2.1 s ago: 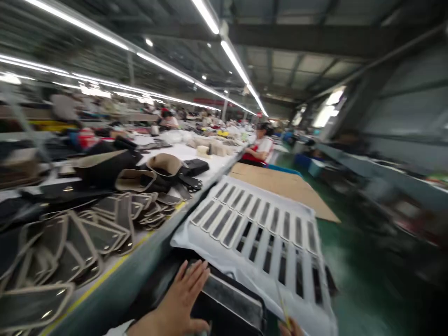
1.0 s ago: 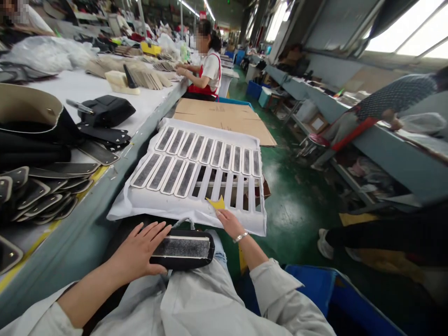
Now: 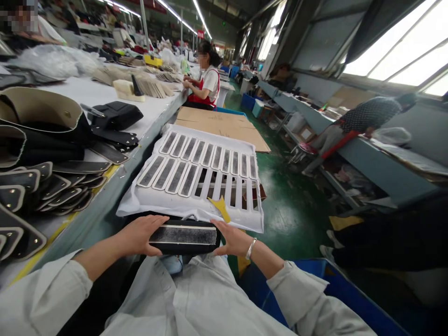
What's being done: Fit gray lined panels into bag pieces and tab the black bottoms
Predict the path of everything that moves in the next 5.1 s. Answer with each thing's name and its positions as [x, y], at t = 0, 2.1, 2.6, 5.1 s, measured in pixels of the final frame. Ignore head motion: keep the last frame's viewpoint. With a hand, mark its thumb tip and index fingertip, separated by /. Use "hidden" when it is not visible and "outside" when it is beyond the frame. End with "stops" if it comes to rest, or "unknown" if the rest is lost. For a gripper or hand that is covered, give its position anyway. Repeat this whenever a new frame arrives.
black bottom panel with white tabs: hidden hidden [175, 261] [176, 231]
right hand: [212, 256]/[210, 221] [191, 228]/[197, 198] [208, 258]/[205, 259] [217, 231]/[220, 240]

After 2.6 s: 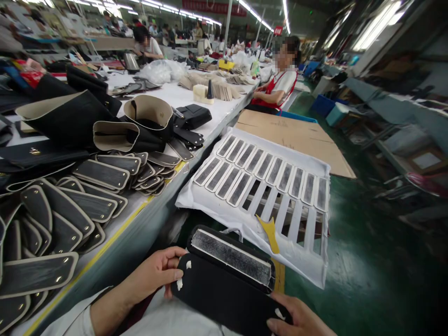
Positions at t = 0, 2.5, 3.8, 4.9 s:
black bottom panel with white tabs: [230, 299] [229, 254] [233, 260] [229, 259]
right hand: [270, 319]/[262, 313] [274, 275]/[277, 289] [275, 276]/[280, 295] [273, 280]/[286, 290]

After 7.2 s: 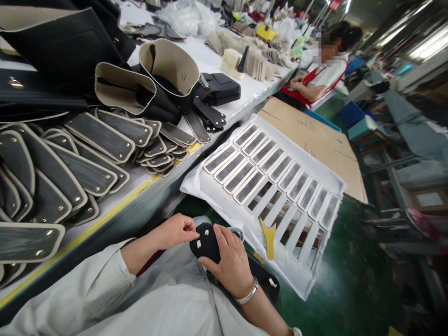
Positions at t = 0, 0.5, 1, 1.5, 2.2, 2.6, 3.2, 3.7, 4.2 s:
left hand: [200, 235]/[192, 238] [198, 235]/[197, 229] [195, 243]/[195, 234] [193, 240]/[200, 235] [198, 242]/[207, 245] [206, 265]/[213, 253] [210, 267]/[224, 250] [209, 265]/[233, 252] [235, 292]/[243, 267]
right hand: [202, 258]/[214, 227] [201, 258]/[212, 227] [199, 261]/[207, 233] [200, 261]/[207, 232] [225, 281]/[237, 244] [225, 285]/[238, 246] [229, 285]/[238, 250] [229, 287]/[239, 247] [264, 285]/[265, 266]

